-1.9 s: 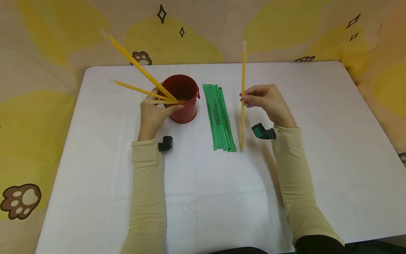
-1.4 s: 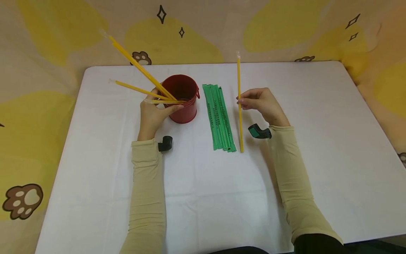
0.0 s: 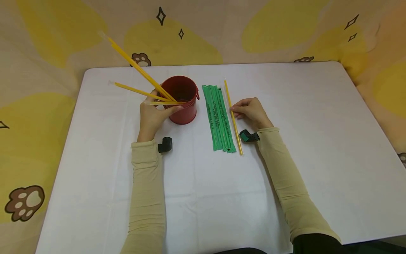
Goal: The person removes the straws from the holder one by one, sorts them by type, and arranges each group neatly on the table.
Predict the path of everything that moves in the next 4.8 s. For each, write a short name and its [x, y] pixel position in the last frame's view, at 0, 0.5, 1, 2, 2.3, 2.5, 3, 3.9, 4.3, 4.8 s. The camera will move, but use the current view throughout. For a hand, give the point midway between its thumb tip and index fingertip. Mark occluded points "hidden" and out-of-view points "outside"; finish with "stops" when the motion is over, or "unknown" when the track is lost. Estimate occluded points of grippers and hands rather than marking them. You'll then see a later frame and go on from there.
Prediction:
right hand: [229, 109] [230, 110] [235, 110] [237, 110] [238, 109] [238, 108] [236, 106] [195, 100] [177, 101] [171, 103]

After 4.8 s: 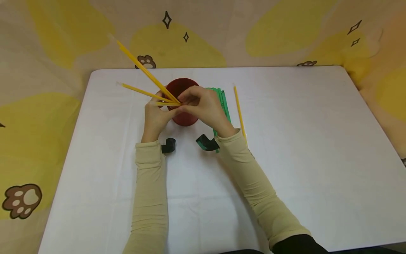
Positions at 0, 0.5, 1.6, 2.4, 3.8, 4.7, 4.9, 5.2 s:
yellow wrapped straw: [168, 104] [166, 109] [206, 70] [242, 59] [250, 76] [255, 106] stops
right hand: [176, 104] [174, 107] [201, 80] [230, 68] [246, 81] [253, 105] stops

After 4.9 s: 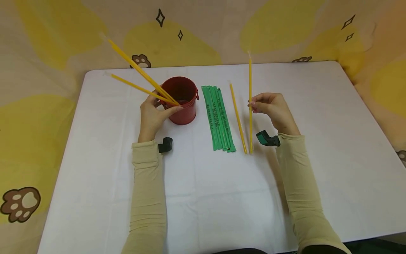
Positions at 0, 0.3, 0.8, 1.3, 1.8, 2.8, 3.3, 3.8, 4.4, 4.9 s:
yellow wrapped straw: [251, 104] [249, 103] [246, 112] [245, 116] [243, 117] stops
right hand: [248, 103] [246, 102] [243, 105] [241, 109] stops

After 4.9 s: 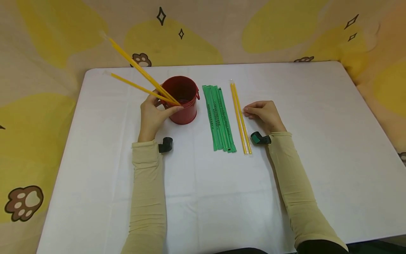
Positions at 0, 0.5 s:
right hand: [242, 109] [231, 104]

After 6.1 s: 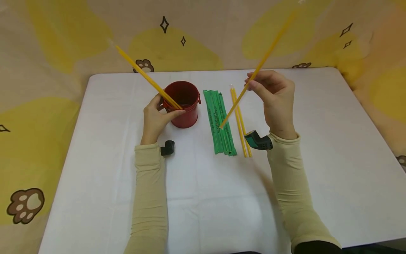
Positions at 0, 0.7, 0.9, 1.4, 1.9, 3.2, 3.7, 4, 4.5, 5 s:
yellow wrapped straw: [257, 71] [263, 107] [264, 113] [261, 117] [259, 114] [250, 119] [247, 120] stops
right hand: [247, 80] [258, 108] [259, 112] [256, 115] [254, 111] [245, 110] stops

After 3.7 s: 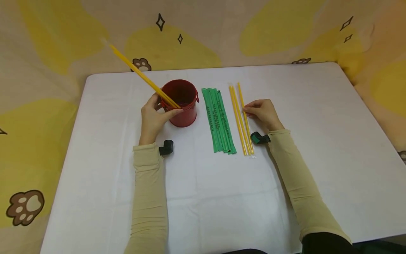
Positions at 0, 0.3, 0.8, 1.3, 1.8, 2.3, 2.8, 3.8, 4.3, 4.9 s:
right hand: [242, 109] [242, 109] [242, 109] [242, 109] [243, 108] [239, 104] [215, 98] [164, 91] [155, 90] [155, 96]

